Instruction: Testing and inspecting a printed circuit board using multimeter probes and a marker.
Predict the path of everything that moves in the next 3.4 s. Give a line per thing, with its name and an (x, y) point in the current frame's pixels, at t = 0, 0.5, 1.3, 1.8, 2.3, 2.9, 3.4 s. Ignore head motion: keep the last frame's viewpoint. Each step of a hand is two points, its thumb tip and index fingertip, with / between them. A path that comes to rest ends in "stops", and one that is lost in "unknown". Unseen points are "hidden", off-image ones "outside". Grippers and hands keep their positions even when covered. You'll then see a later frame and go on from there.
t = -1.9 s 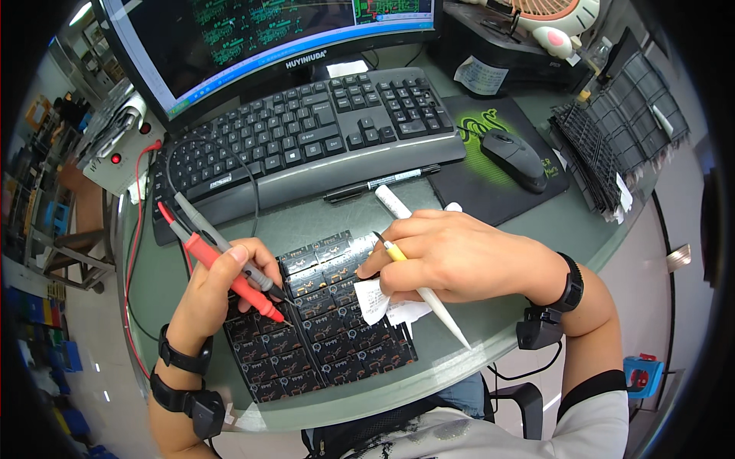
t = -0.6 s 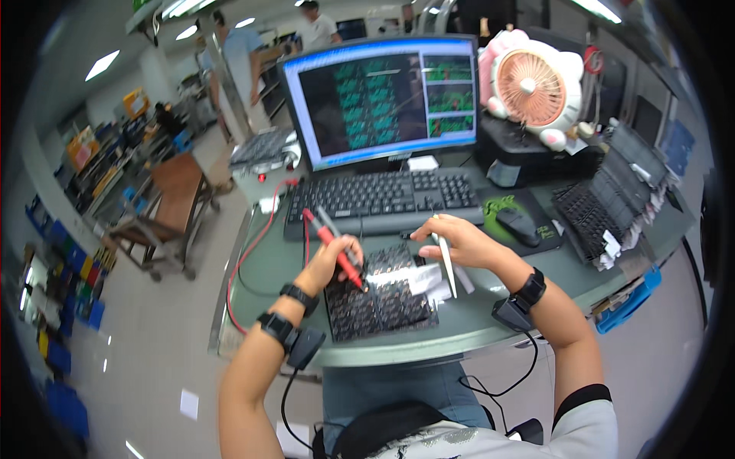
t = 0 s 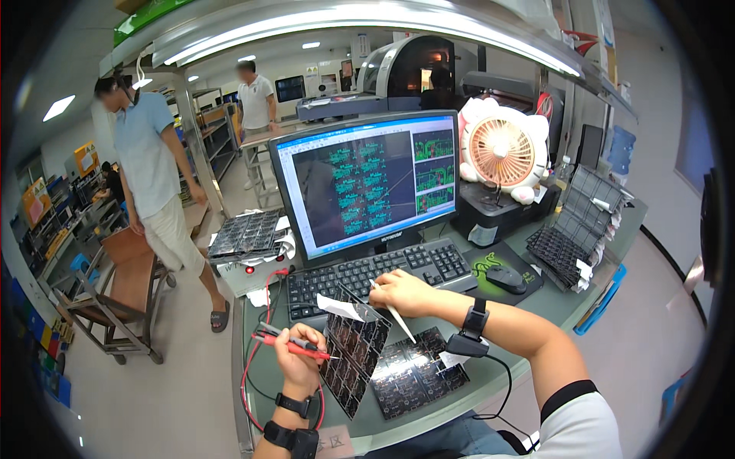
red multimeter probe: (294, 348) (314, 355) (368, 360) (366, 357) (358, 355) (351, 361) (362, 367)
grey multimeter probe: (292, 339) (310, 343) (364, 340) (361, 340) (354, 339) (347, 346) (360, 347)
white craft knife with yellow collar: (397, 317) (389, 324) (424, 329) (431, 318) (448, 319) (467, 310) (474, 310)
black circuit board panel with paper tag: (350, 348) (351, 356) (417, 355) (415, 350) (410, 349) (418, 339) (417, 341)
left hand: (282, 328)/(311, 339) (299, 332)/(326, 344) (374, 340)/(395, 360) (371, 340)/(390, 358) (362, 337)/(379, 356) (352, 342)/(377, 366) (369, 347)/(395, 371)
right hand: (380, 305)/(378, 301) (349, 322)/(332, 316) (398, 325)/(395, 319) (407, 315)/(404, 305) (425, 313)/(416, 297) (437, 303)/(428, 292) (444, 302)/(440, 297)

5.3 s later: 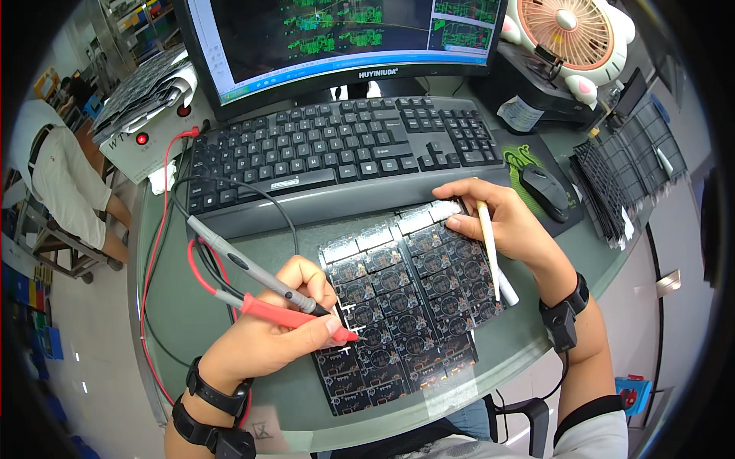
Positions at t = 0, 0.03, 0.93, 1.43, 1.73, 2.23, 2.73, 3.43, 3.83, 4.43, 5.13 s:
red multimeter probe: (294, 319) (294, 318) (292, 314) (292, 314) (292, 320) (300, 323) (298, 312) (309, 304) (312, 304) (311, 308) (311, 321)
grey multimeter probe: (255, 270) (256, 269) (254, 261) (254, 266) (254, 268) (258, 271) (271, 267) (279, 255) (283, 257) (285, 260) (338, 250)
white craft knife with yellow collar: (489, 247) (489, 247) (493, 247) (494, 247) (494, 248) (484, 243) (561, 186) (548, 214) (546, 212) (401, 304) (380, 316)
black circuit board panel with paper tag: (409, 285) (409, 284) (408, 283) (412, 285) (412, 287) (406, 287) (409, 291) (411, 288) (409, 288) (406, 292) (409, 307)
left hand: (339, 320)/(319, 302) (339, 320)/(318, 302) (337, 315)/(316, 299) (331, 313)/(315, 297) (329, 321)/(319, 301) (337, 326)/(328, 307) (327, 318)/(320, 296) (334, 310)/(329, 295) (334, 308)/(329, 296) (341, 316)/(335, 295) (345, 326)/(348, 308)
right hand: (448, 225)/(440, 197) (448, 225)/(439, 197) (450, 225)/(441, 200) (451, 225)/(443, 199) (451, 223)/(441, 200) (451, 223)/(445, 196) (548, 154)/(551, 142) (533, 202)/(538, 182) (533, 202)/(538, 183) (347, 277)/(346, 247) (331, 287)/(337, 264)

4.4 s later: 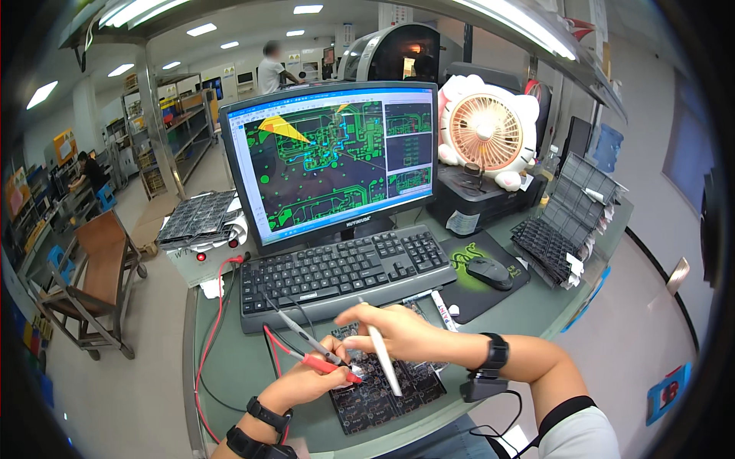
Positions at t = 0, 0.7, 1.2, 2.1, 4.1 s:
grey multimeter probe: (310, 340) (343, 327) (420, 340) (424, 353) (425, 355)
white craft knife with yellow collar: (382, 355) (371, 363) (441, 359) (430, 374) (427, 378)
right hand: (348, 340)/(347, 327) (340, 347)/(343, 336) (394, 365)/(399, 356) (390, 377)/(400, 366) (386, 379)/(402, 369)

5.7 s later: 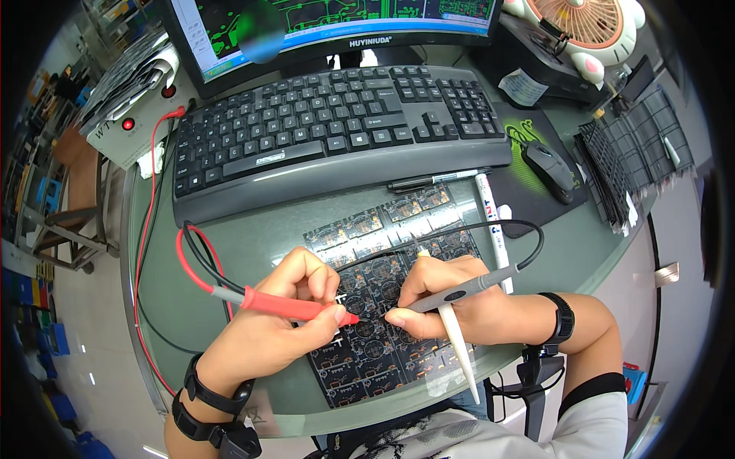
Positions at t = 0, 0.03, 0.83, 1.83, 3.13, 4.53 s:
grey multimeter probe: hidden hidden (434, 294) (461, 303) (457, 330) (441, 321)
white craft knife with yellow collar: hidden hidden (438, 346) (454, 344) (452, 349) (445, 352)
black circuit board panel with paper tag: (390, 281) (390, 280) (396, 265) (395, 284) (391, 287) (391, 273)

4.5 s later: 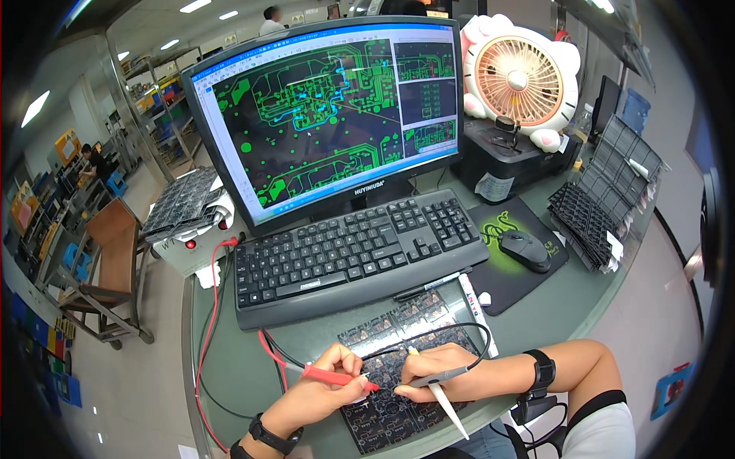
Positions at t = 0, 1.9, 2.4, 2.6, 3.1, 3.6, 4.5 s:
grey multimeter probe: (436, 378) (450, 385) (451, 374) (449, 373) (448, 374) (447, 374) (342, 327)
white craft knife with yellow collar: (442, 399) (447, 396) (447, 391) (447, 390) (446, 390) (446, 390) (392, 369)
right hand: (399, 394)/(415, 380) (405, 394)/(417, 383) (403, 396)/(418, 382) (403, 395)/(419, 381) (404, 399)/(412, 382) (402, 398)/(412, 382) (362, 353)/(360, 327)

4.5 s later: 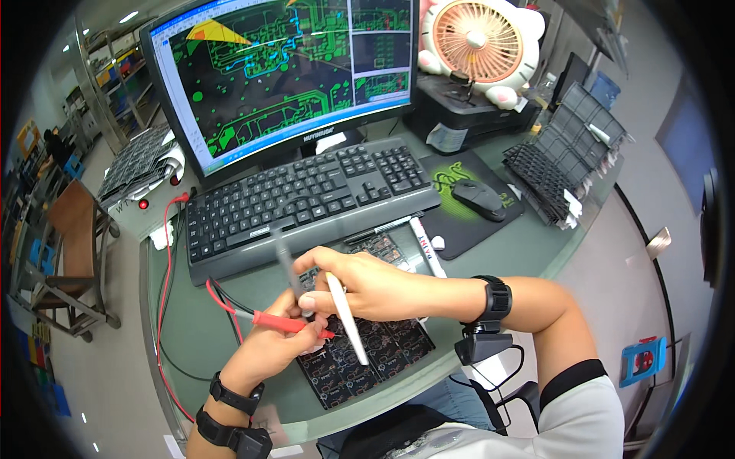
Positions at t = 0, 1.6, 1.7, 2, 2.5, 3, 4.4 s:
red multimeter probe: (289, 326) (273, 320) (274, 320) (272, 319) (275, 315) (262, 304) (242, 303)
grey multimeter probe: (292, 273) (272, 294) (273, 294) (271, 293) (273, 289) (254, 280) (234, 286)
white craft knife with yellow collar: (346, 317) (396, 343) (394, 344) (398, 341) (434, 278) (460, 287) (377, 381)
black circuit board panel with paper tag: (356, 304) (349, 311) (351, 311) (348, 311) (358, 301) (340, 326) (350, 337)
white paint marker: (428, 250) (374, 308) (371, 310) (373, 307) (428, 240) (408, 247) (346, 356)
left hand: (318, 327)/(317, 303) (291, 307)/(313, 343) (294, 308)/(315, 343) (292, 309)/(313, 345) (296, 301)/(326, 325) (279, 285)/(311, 296) (248, 278)/(273, 299)
right hand: (313, 299)/(310, 274) (350, 330)/(361, 318) (348, 333)/(359, 319) (349, 327)/(361, 317) (413, 240)/(408, 227) (383, 252)/(373, 237) (340, 392)/(342, 362)

